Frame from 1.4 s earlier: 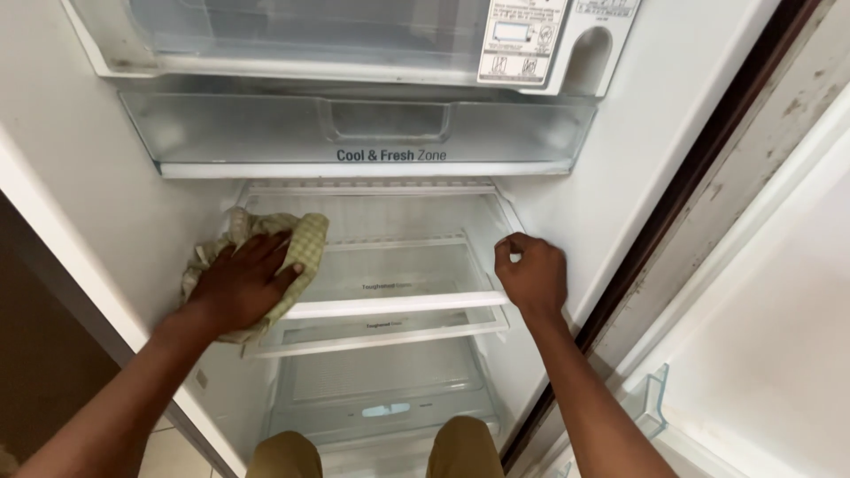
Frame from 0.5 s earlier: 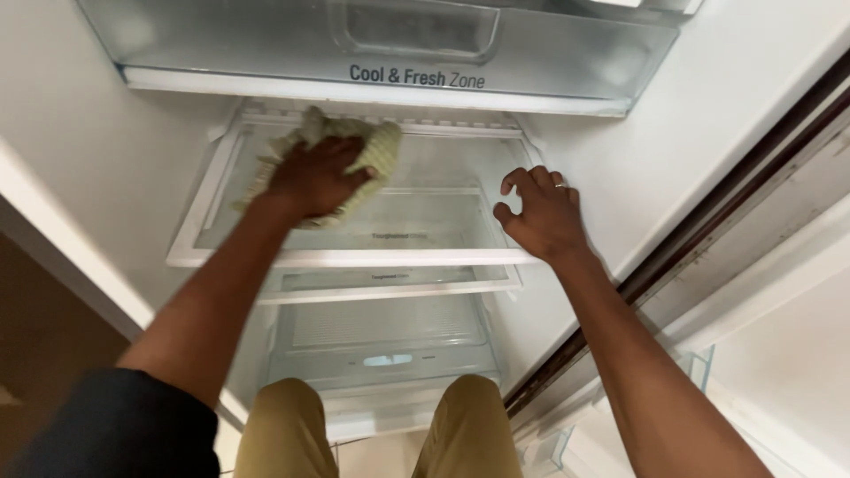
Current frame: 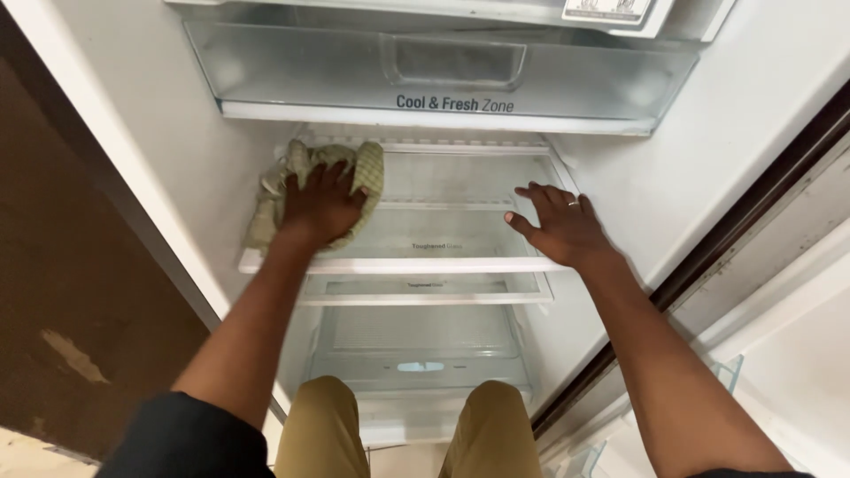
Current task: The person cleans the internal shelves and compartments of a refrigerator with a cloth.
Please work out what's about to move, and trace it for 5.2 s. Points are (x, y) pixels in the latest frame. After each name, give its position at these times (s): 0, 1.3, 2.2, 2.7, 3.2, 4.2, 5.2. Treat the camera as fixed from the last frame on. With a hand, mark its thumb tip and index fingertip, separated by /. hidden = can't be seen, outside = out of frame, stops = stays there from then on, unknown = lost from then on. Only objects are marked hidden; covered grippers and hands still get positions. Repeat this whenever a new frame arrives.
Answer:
green checkered cloth: (319, 193) (331, 207) (313, 196) (447, 207) (370, 181) (371, 171) (494, 178)
left hand: (363, 191)/(350, 163) (381, 202)/(361, 169) (366, 196)/(346, 165) (487, 213)/(475, 177) (416, 186)/(402, 161) (411, 184)/(402, 148) (528, 192)/(523, 159)
right hand: (510, 220)/(521, 189) (508, 217)/(522, 187) (519, 212)/(520, 187) (519, 213)/(529, 183) (517, 213)/(525, 187) (530, 212)/(530, 192) (533, 214)/(540, 196)

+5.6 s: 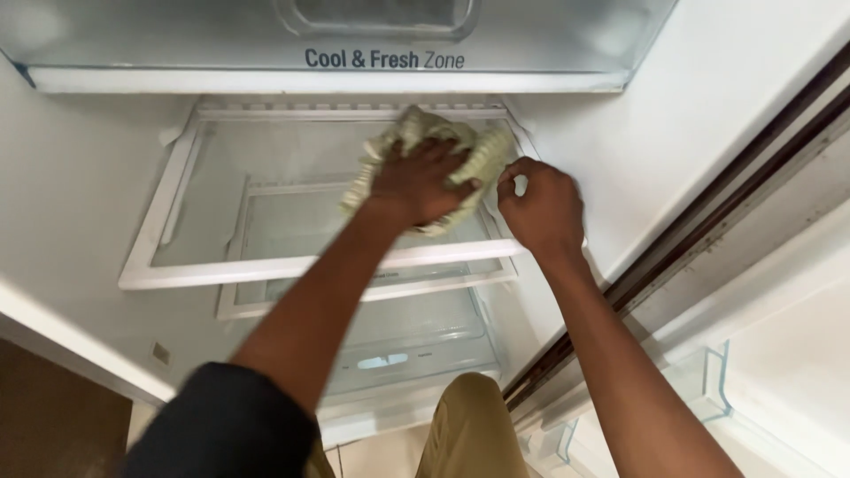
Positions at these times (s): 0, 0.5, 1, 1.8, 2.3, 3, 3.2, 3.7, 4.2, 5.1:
green checkered cloth: (432, 169) (249, 187) (232, 235) (226, 190) (269, 232) (312, 283) (311, 284) (314, 287) (312, 293) (299, 296)
white-framed glass shelf: (345, 186) (345, 186) (339, 189) (333, 153) (335, 162) stops
white-framed glass shelf: (361, 239) (361, 239) (361, 239) (361, 239) (361, 239) (361, 239) (361, 239) (361, 239) (361, 239) (343, 263)
left hand: (475, 184)/(465, 146) (311, 194)/(290, 152) (292, 243)/(280, 213) (277, 196)/(256, 208) (306, 270)/(303, 243) (295, 315)/(317, 269) (300, 312)/(318, 270) (299, 317)/(320, 273) (296, 324)/(322, 278) (290, 325)/(311, 284)
right hand: (509, 184)/(505, 180) (513, 177)/(504, 177) (502, 203)/(492, 198) (484, 183)/(468, 168) (474, 188)/(469, 162) (455, 298)/(431, 253) (457, 299)/(432, 256) (460, 301)/(435, 259) (457, 303)/(434, 260) (462, 308)/(441, 268)

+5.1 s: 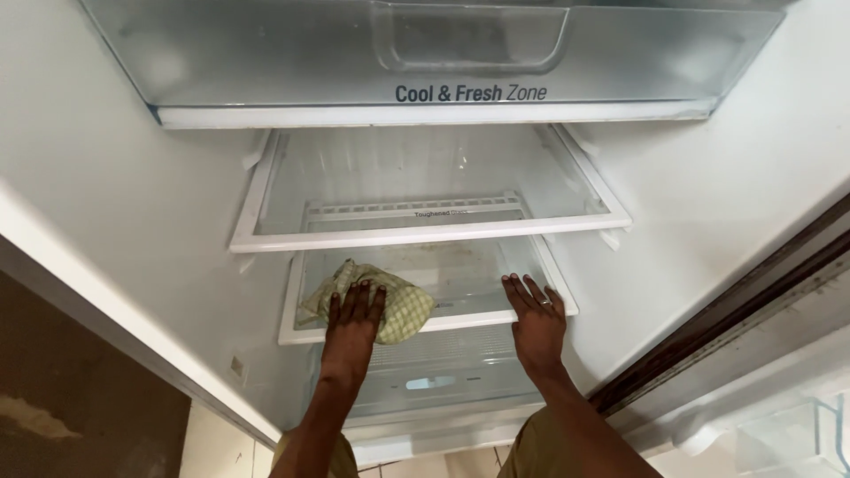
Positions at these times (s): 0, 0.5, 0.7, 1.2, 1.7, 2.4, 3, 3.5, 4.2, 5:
green checkered cloth: (368, 300) (373, 302) (367, 299) (329, 289) (330, 333) (334, 385) (330, 363) (426, 352) (480, 322) (325, 329)
white-framed glass shelf: (422, 268) (426, 268) (420, 265) (420, 260) (423, 289) (430, 336) (424, 317) stops
left hand: (360, 328)/(380, 289) (361, 331)/(381, 291) (359, 325)/(379, 288) (315, 324)/(339, 288) (316, 357)/(339, 319) (309, 411)/(337, 362) (346, 413)/(341, 346) (462, 347)/(453, 330) (506, 338)/(505, 300) (352, 338)/(342, 300)
right hand: (526, 317)/(507, 277) (527, 321)/(508, 279) (530, 315)/(509, 277) (545, 308)/(527, 264) (549, 337)/(539, 293) (576, 393)/(555, 338) (564, 388)/(552, 322) (525, 309)/(521, 279) stops

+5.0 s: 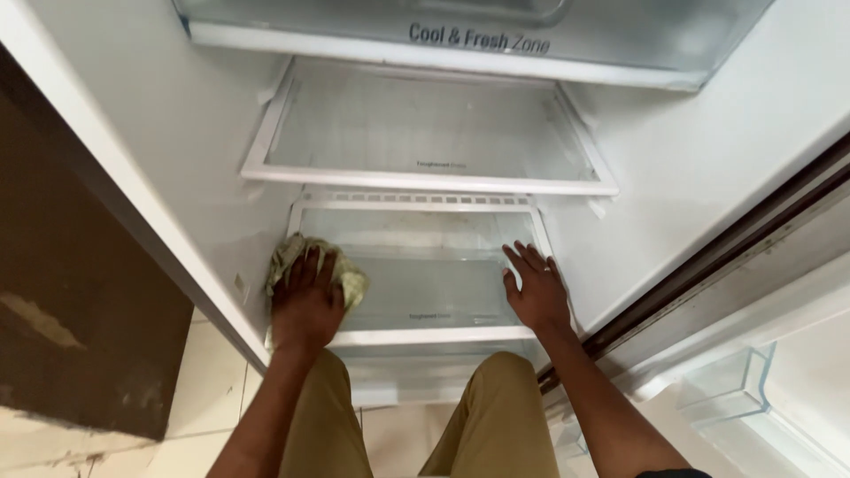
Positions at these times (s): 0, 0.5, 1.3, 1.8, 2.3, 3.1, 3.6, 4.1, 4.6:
green checkered cloth: (315, 276) (326, 267) (436, 280) (311, 270) (333, 234) (309, 275) (314, 225) (432, 217) (324, 214)
left hand: (340, 287)/(333, 251) (359, 275)/(351, 237) (457, 294)/(464, 267) (343, 276)/(335, 243) (365, 238)/(349, 209) (339, 286)/(333, 251) (338, 215)/(319, 185) (453, 219)/(442, 193) (349, 226)/(356, 209)
right hand: (508, 272)/(507, 247) (506, 270)/(507, 244) (504, 268)/(505, 242) (499, 265)/(503, 246) (487, 270)/(500, 238) stops

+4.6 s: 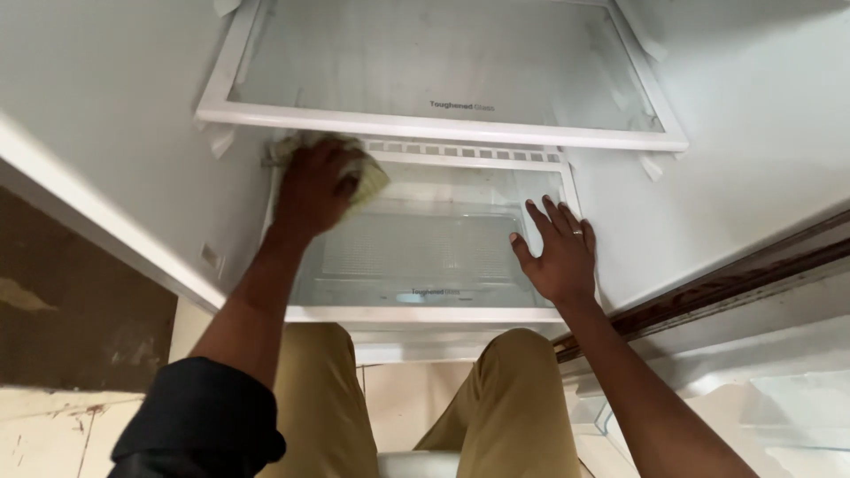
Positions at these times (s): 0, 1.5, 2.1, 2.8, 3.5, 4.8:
green checkered cloth: (328, 170) (432, 258) (338, 254) (492, 255) (308, 241) (539, 248)
left hand: (356, 184)/(365, 166) (460, 274)/(452, 228) (360, 267)/(370, 231) (529, 292)/(527, 242) (342, 247)/(329, 204) (576, 288)/(575, 241)
right hand: (514, 239)/(531, 205) (534, 233)/(547, 206) (528, 257)/(540, 219) (543, 259)/(544, 223) (548, 259)/(552, 229) (569, 258)/(594, 211)

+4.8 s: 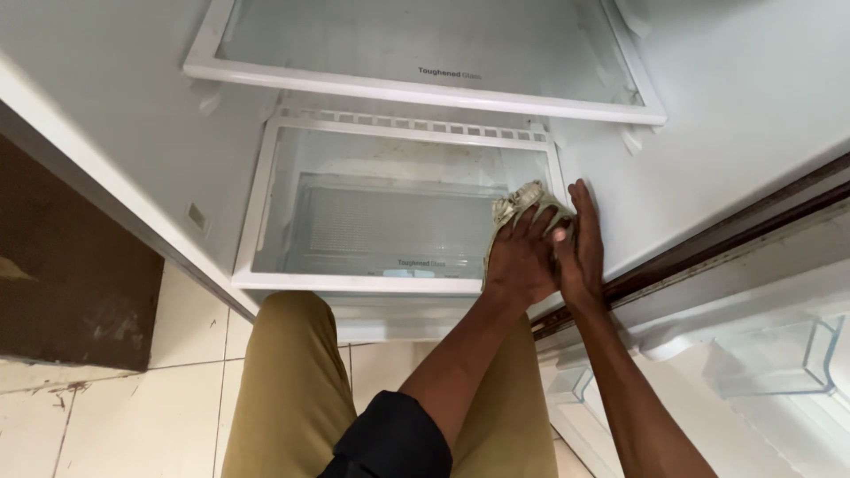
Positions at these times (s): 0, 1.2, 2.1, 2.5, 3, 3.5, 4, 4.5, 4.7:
green checkered cloth: (529, 223) (320, 171) (440, 215) (289, 191) (475, 229) (382, 229) (304, 210) (474, 213) (457, 214)
left hand: (565, 262)/(563, 217) (362, 184)/(349, 147) (468, 239)/(471, 202) (320, 200)/(312, 160) (510, 251)/(499, 208) (402, 254)/(410, 213) (341, 224)/(328, 180) (494, 241)/(496, 201) (476, 242)/(489, 209)
right hand: (557, 228)/(582, 183) (511, 233)/(529, 200) (536, 236)/(536, 203) (537, 235)/(537, 203) (536, 237)/(536, 206) (537, 238)/(538, 208) (536, 240)/(540, 209) (533, 240)/(529, 194) (531, 238)/(523, 200)

